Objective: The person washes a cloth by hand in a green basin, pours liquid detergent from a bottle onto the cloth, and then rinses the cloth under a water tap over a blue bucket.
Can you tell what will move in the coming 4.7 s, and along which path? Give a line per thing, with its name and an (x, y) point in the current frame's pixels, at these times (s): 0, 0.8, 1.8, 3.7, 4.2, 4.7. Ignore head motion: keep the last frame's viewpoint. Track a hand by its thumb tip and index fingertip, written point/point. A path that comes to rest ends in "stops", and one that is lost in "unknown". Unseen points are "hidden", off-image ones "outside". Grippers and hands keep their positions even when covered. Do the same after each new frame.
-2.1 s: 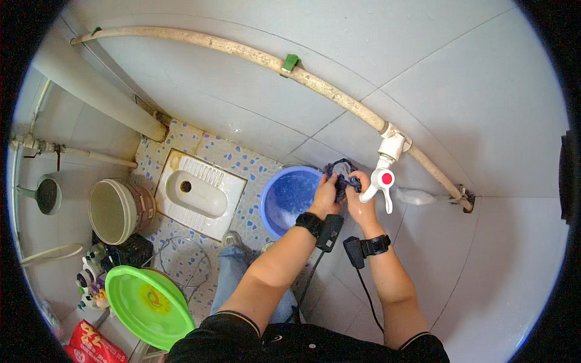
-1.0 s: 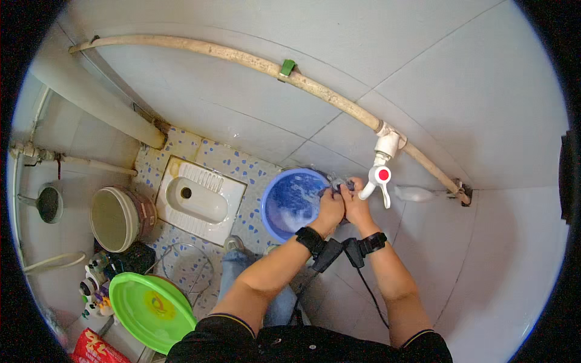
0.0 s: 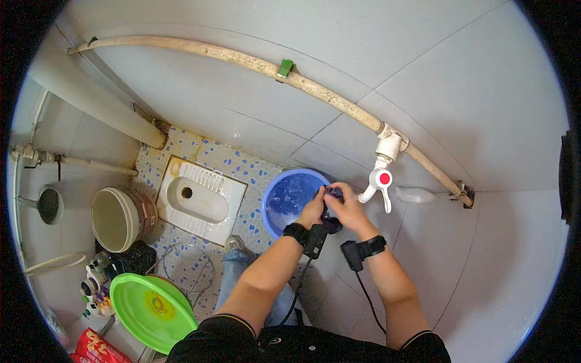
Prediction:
dark purple cloth: (330, 205) (335, 205) (334, 200) (345, 207) (333, 195) (325, 197)
left hand: (328, 191)/(332, 193) (310, 183)/(321, 191) (323, 195)/(320, 191) (349, 195)/(341, 196) (314, 183)/(313, 175) (328, 199)/(329, 203)
right hand: (330, 198)/(335, 186) (350, 205)/(351, 195) (355, 195)/(355, 184) (346, 197)/(347, 200) (361, 200)/(359, 198) (343, 195)/(343, 190)

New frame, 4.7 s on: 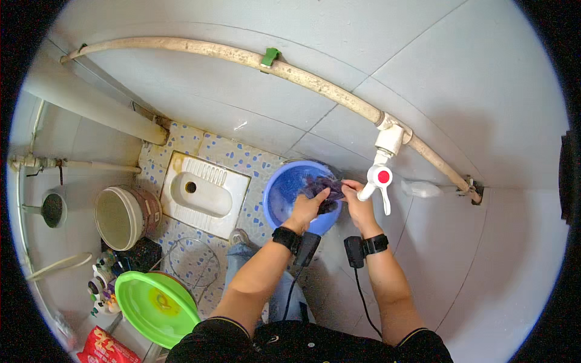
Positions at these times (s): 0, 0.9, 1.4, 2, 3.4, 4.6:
dark purple cloth: (324, 191) (325, 200) (336, 197) (338, 191) (326, 200) (331, 183)
left hand: (328, 192)/(329, 196) (310, 191)/(315, 191) (340, 189)/(337, 201) (346, 187)/(343, 193) (311, 189)/(321, 191) (320, 186)/(332, 189)
right hand: (344, 188)/(344, 183) (342, 195)/(334, 188) (346, 191)/(345, 185) (350, 183)/(348, 179) (343, 195)/(338, 191) (335, 176)/(332, 166)

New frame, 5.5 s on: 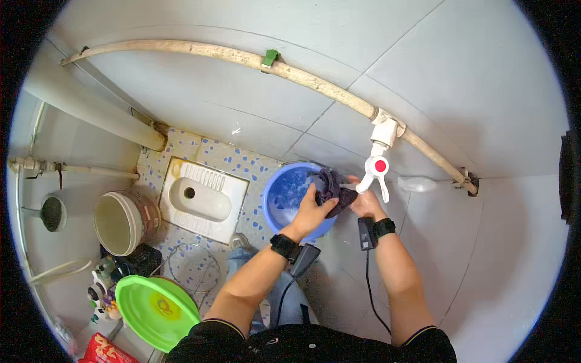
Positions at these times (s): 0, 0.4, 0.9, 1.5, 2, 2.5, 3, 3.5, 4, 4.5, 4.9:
dark purple cloth: (332, 191) (321, 195) (332, 195) (345, 187) (333, 187) (325, 187) (321, 189) (333, 199) (323, 202) (334, 202) (327, 183)
left hand: (335, 199)/(329, 186) (299, 186)/(307, 186) (327, 183)/(328, 189) (347, 174)/(334, 170) (315, 168)/(324, 175) (327, 186)/(333, 186) (314, 179)/(328, 187) (326, 200)/(327, 195) (299, 199)/(298, 192) (339, 193)/(341, 192) (338, 203)/(338, 188)
right hand: (345, 192)/(346, 179) (339, 181)/(333, 179) (336, 183)/(338, 178) (354, 188)/(356, 178) (346, 180)/(344, 172) (327, 168)/(333, 164) (322, 176)/(324, 170) (341, 181)/(345, 177) (343, 199)/(340, 183) (343, 187)/(336, 187) (333, 198)/(330, 189)

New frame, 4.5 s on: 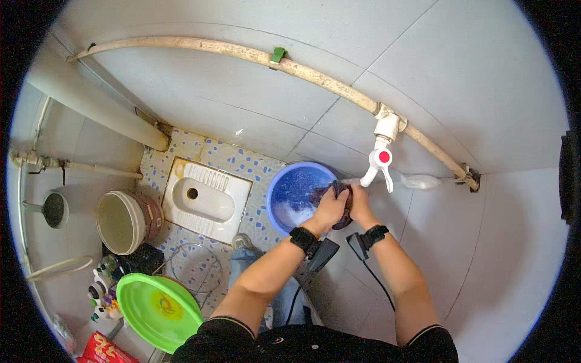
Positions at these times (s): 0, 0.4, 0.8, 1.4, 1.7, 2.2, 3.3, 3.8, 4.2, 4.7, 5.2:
dark purple cloth: (340, 200) (333, 181) (336, 198) (325, 197) (328, 196) (323, 203) (322, 196) (331, 201) (326, 196) (322, 194) (331, 190)
left hand: (345, 191)/(347, 189) (344, 199)/(344, 185) (333, 188)/(335, 198) (324, 181)/(327, 184) (326, 187)/(325, 187) (321, 186)/(321, 196) (280, 188)/(294, 194) (326, 183)/(332, 192) (311, 176)/(318, 182) (299, 180)/(305, 184) (327, 181)/(333, 182)
right hand: (348, 185)/(342, 185) (339, 196)/(336, 187) (326, 195)/(322, 189) (328, 181)/(331, 175) (337, 185)/(340, 179) (333, 190)/(342, 184) (349, 185)/(346, 183) (334, 177)/(342, 176) (335, 193)/(336, 193) (336, 183)/(337, 178) (336, 175)/(337, 167)

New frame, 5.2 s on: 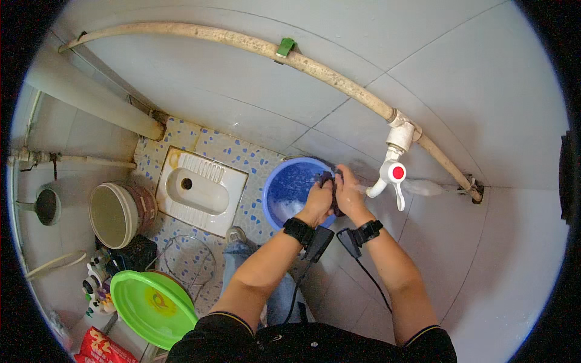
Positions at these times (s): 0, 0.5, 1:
left hand: (329, 181)/(334, 183) (327, 175)/(331, 179) (318, 182)/(318, 183)

